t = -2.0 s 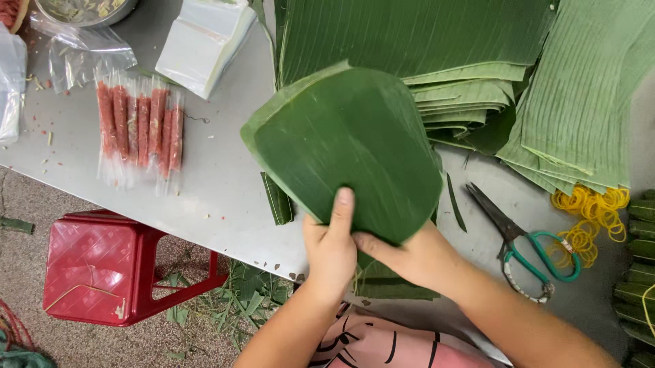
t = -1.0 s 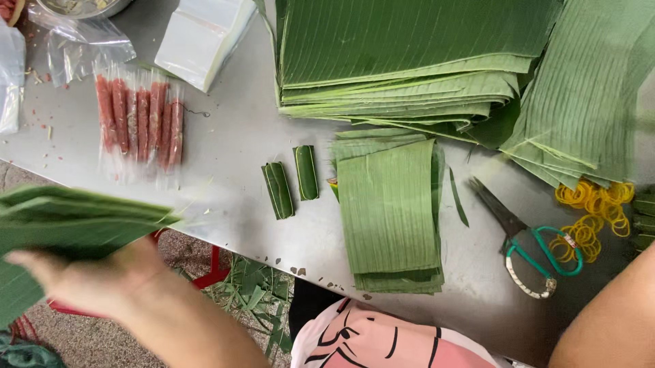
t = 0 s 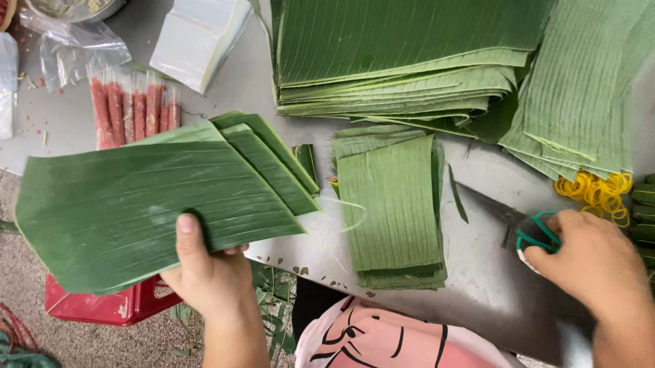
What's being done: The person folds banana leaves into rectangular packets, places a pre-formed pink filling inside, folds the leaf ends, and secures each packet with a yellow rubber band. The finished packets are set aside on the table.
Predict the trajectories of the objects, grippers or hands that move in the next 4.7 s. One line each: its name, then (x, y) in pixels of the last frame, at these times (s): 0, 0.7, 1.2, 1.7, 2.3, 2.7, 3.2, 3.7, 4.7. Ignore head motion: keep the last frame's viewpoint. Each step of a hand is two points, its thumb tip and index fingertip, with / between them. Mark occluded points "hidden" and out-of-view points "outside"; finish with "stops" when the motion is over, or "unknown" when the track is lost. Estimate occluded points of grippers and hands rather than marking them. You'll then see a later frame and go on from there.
green-handled scissors: (522, 225) (250, 301) (173, 339) (182, 347) (510, 213) (533, 189) stops
bunch of banana leaf pieces: (164, 204) (77, 349) outside outside (380, 214) (394, 187) (397, 186) (377, 185) (390, 221)
dark green banana leaf sheets: hidden hidden hidden hidden (396, 32) (396, 32) (396, 32) outside (399, 66)
left hand: (186, 226)/(175, 206) (173, 309)/(153, 293) (139, 366)/(128, 350) outside (373, 224)/(335, 171) (420, 238)/(396, 197) (355, 222)/(350, 191) (363, 223)/(346, 201) (269, 77)/(317, 69)
right hand: (533, 253)/(558, 233) (286, 330)/(283, 302) (219, 329)/(239, 339) (234, 319)/(255, 351) (521, 229)/(547, 209) (441, 176)/(448, 161) (366, 67)/(372, 36) (384, 19)/(390, 6) (409, 144)/(389, 120)

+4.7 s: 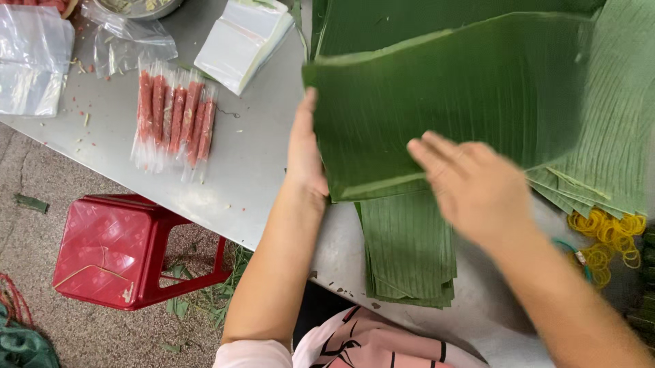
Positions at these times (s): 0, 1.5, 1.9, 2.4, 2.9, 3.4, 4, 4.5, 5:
dark green banana leaf sheets: (440, 107) (433, 122) (396, 125) (224, 94) (279, 155) (345, 190) (367, 171) (378, 177) (366, 155)
pale split banana leaf piece: hidden hidden hidden (443, 78) (433, 74) (428, 80) (446, 79) stops
left hand: (309, 94)/(354, 91) (336, 159)/(353, 165) (340, 146)/(351, 137) (243, 138)/(234, 113) (271, 198)/(277, 171) (316, 195)/(328, 181) (339, 200)/(338, 181) (330, 188)/(340, 176) (305, 194)/(322, 180)
right hand: (434, 173)/(418, 149) (411, 217)/(407, 218) (467, 143)/(464, 147) (461, 133)/(479, 124) (436, 151)/(430, 118) (459, 82)/(456, 73) (440, 192)/(437, 183) (431, 225)/(425, 215) (389, 259)/(387, 260)

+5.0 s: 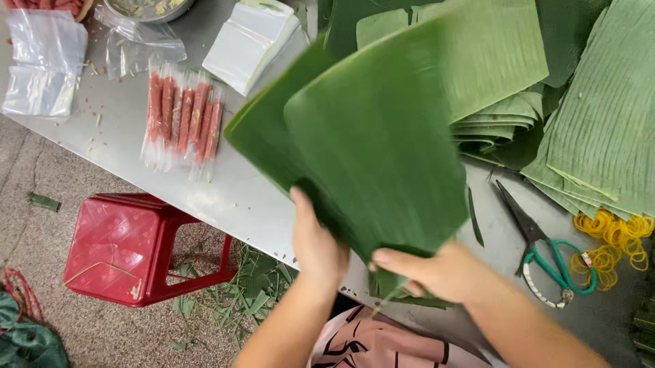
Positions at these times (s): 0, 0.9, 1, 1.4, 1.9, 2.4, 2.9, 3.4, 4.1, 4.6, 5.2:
green-handled scissors: (535, 240) (535, 240) (535, 240) (535, 240) (542, 239) (323, 316) (238, 311) (288, 301) (537, 231) (551, 235) (551, 235)
dark green banana leaf sheets: (363, 153) (347, 213) (182, 199) (54, 308) (164, 228) (105, 311) outside (96, 359) (408, 209) (415, 211) (445, 219)
torn banana leaf strip: hidden hidden (491, 252) (277, 346) hidden hidden hidden hidden hidden hidden hidden
left hand: (305, 194)/(322, 180) (305, 214)/(297, 208) (208, 207)/(213, 212) (106, 256)/(112, 242) (194, 234)/(181, 218) (194, 282)/(167, 272) (196, 325)/(202, 320) (192, 325)/(166, 314) (441, 247)/(412, 185) (388, 240)/(367, 203) (414, 248)/(398, 188)
right hand: (388, 257)/(387, 259) (454, 243)/(426, 225) (553, 223)/(519, 209) (384, 297)/(387, 271) (543, 264)/(572, 243) (337, 342)/(327, 309) (254, 316)/(271, 327) (304, 312)/(314, 323) (520, 256)/(533, 243) (431, 201)/(447, 181) (448, 217)/(432, 208)

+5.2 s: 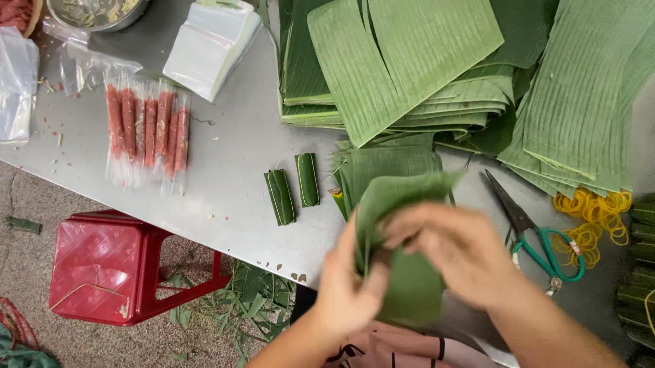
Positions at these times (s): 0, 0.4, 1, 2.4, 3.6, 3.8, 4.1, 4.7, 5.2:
dark green banana leaf sheets: (404, 240) (392, 225) stops
pale split banana leaf piece: (401, 61) (396, 54) (347, 168) (64, 285) (395, 272) (411, 216) (401, 214) (398, 216) (397, 216)
plastic-wrapped pink filling stick: (182, 140) (182, 140) (182, 140) (182, 140) (182, 140) (182, 140) (182, 140) (181, 127) (358, 244)
left hand: (388, 259)/(368, 197) (367, 235)/(342, 189) (355, 224)/(358, 203) (69, 274)/(88, 256) (382, 280)/(374, 265) (272, 182)/(279, 157) (222, 167)/(210, 151) (193, 143)/(180, 136) (368, 250)/(356, 234)
right hand: (420, 225)/(404, 215) (373, 115)/(413, 71) (410, 225)/(422, 178) (521, 148)/(514, 179) (400, 254)/(402, 244) (432, 233)/(425, 213) (401, 258)/(375, 239) (395, 259)/(371, 237) (394, 264)/(389, 229)

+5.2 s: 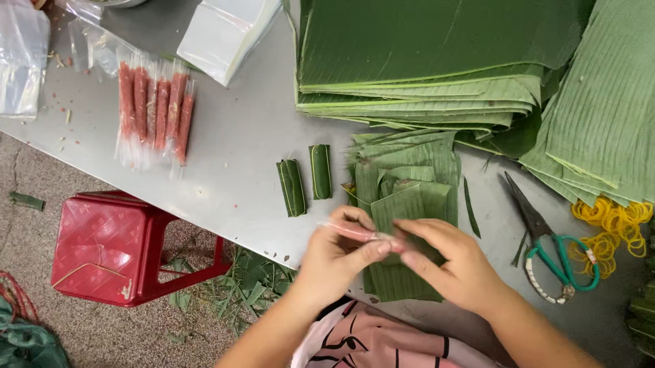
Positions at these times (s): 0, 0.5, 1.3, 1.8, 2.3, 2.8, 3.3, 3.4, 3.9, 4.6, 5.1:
dark green banana leaf sheets: (404, 217) (404, 217) (404, 217) (404, 217) (415, 206) (413, 204) (410, 199) (405, 188) (410, 207) (469, 264) (489, 282)
pale split banana leaf piece: (409, 210) (412, 212) (411, 208) (399, 195) hidden hidden hidden hidden hidden hidden hidden
plastic-wrapped pink filling stick: (368, 236) (409, 236) hidden hidden hidden hidden hidden hidden hidden hidden hidden
left hand: (378, 242)/(367, 225) (381, 238)/(364, 245) (400, 236)/(399, 219) (404, 286)/(407, 267) (399, 251)/(399, 237) (398, 243)/(395, 224) (397, 219)/(395, 198) (396, 207)/(395, 184) (409, 231)/(407, 193) (422, 309)/(421, 203) (430, 294)/(447, 239)
right hand: (404, 258)/(401, 223) (437, 236)/(448, 237) (419, 234)/(415, 212) (417, 214)/(404, 191) (419, 258)/(415, 234) (412, 245)/(410, 220) (414, 220)/(408, 197) (418, 212)/(408, 192) (432, 219)/(425, 176) (438, 306)/(438, 229) (435, 307)/(431, 275)

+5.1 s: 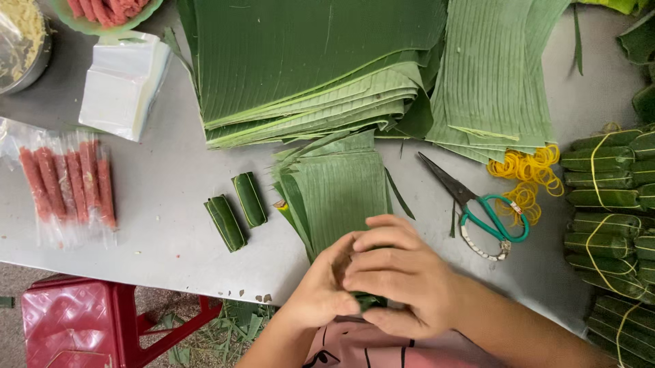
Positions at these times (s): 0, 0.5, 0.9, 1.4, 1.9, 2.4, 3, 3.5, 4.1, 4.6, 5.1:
dark green banana leaf sheets: (368, 286) (369, 269) (378, 264) (381, 266) (362, 267) (347, 265) (247, 228) (323, 253) (311, 240) (313, 291) (227, 202)
yellow rubber band: hidden hidden hidden hidden (523, 186) (347, 233) (308, 253) (320, 259) (305, 245) (301, 292) hidden
left hand: (355, 300)/(376, 235) (362, 296)/(363, 230) (375, 289)/(374, 235) (401, 298)/(360, 228) (373, 324)/(348, 223) (359, 313)/(317, 226) (262, 259)/(270, 198) (354, 290)/(286, 215) (344, 273)/(280, 203) (321, 355)/(299, 242) (276, 221)/(244, 187)
right hand: (364, 311)/(351, 282) (371, 291)/(363, 260) (388, 248)/(371, 241) (467, 179)/(474, 169) (484, 178)/(486, 171) (368, 239)/(364, 245) (365, 321)/(370, 306) (352, 285)/(320, 261) (338, 271)/(323, 246) (330, 244)/(317, 257) (303, 98)/(303, 66)

